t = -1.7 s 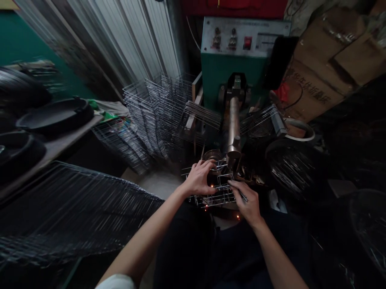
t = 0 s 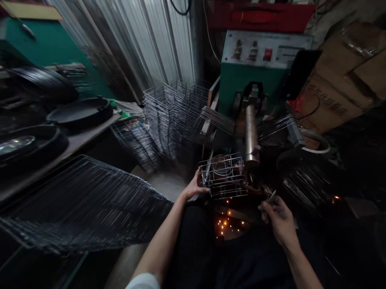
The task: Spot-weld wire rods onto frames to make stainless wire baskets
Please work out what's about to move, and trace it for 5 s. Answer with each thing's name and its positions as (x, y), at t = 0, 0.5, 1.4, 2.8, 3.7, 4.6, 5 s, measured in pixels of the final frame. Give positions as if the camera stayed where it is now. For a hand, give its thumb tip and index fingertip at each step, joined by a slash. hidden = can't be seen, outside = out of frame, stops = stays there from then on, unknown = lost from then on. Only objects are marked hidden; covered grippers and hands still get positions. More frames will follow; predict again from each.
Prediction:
small rectangular wire basket: (223, 177) (253, 202) (262, 192) (251, 181) (244, 179) (256, 201) (260, 195)
bunch of short wire rods: (270, 198) (264, 222) (256, 210) (256, 188) (276, 196) (256, 219) (259, 216)
left hand: (210, 191)/(201, 166) (237, 216)/(231, 178) (246, 205)/(236, 172) (242, 185)/(231, 158) (229, 194)/(219, 174) (241, 211)/(237, 189) (244, 205)/(240, 185)
right hand: (263, 203)/(267, 204) (250, 219)/(243, 217) (251, 203)/(241, 196) (250, 178)/(247, 178) (266, 196)/(271, 195) (250, 212)/(241, 204) (252, 207)/(241, 199)

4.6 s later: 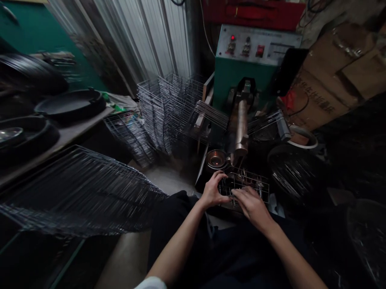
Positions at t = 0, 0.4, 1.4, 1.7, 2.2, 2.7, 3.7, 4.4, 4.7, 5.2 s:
small rectangular wire basket: (244, 189) (247, 184) (244, 175) (240, 176) (238, 170) (232, 170) (244, 190) (248, 186) (249, 180) (249, 178)
bunch of short wire rods: (242, 204) (245, 202) (243, 188) (243, 184) (245, 173) (255, 180) (244, 211) (243, 207) (244, 201) (243, 196)
left hand: (230, 199)/(228, 179) (233, 194)/(230, 176) (232, 181)/(228, 165) (231, 178)/(227, 163) (231, 171)/(227, 156) unknown
right hand: (237, 198)/(229, 192) (240, 194)/(230, 187) (237, 178)/(232, 178) (237, 175)/(235, 173) (237, 167)/(237, 170) (253, 180)/(253, 176) (235, 200)/(229, 198) (240, 199)/(230, 191) (241, 194)/(232, 187) (241, 190)/(231, 184)

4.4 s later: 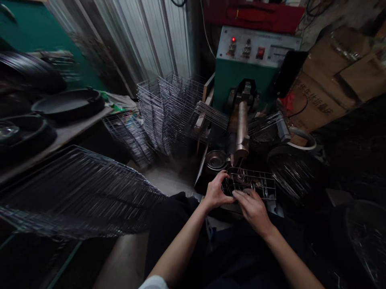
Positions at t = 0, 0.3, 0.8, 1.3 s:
small rectangular wire basket: (249, 187) (250, 181) (250, 179) (244, 175)
bunch of short wire rods: (244, 208) (245, 202) (244, 197) (243, 185)
left hand: (234, 197)/(230, 179) (235, 194)/(231, 175) (235, 190)/(231, 172) (234, 178)/(229, 163)
right hand: (241, 200)/(231, 192) (242, 194)/(233, 188) (241, 190)/(232, 185) (238, 176)/(234, 175)

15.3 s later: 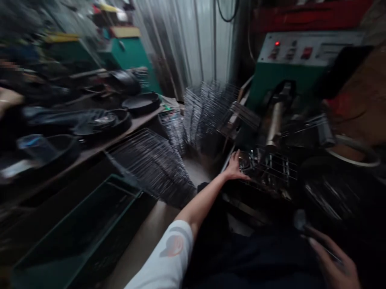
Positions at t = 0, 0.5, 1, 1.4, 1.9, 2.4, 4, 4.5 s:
small rectangular wire basket: (267, 169) (271, 170) (267, 179) (262, 180) (260, 174) (257, 169) (250, 162) (250, 183)
bunch of short wire rods: (326, 249) (318, 197) (285, 194) (270, 198) (268, 191) (269, 180) hidden hidden
left hand: (249, 179)/(240, 150) (254, 173)/(257, 147) (245, 190)/(244, 161) (240, 192)/(239, 163) (241, 186)/(237, 159) (241, 179)/(238, 154) (240, 179)/(236, 157) (238, 195)/(241, 167)
right hand: (313, 242)/(310, 233) (307, 194)/(300, 190) (276, 188)/(270, 185) (270, 194)/(260, 185) (269, 186)/(258, 178) (266, 174)/(262, 174) unknown

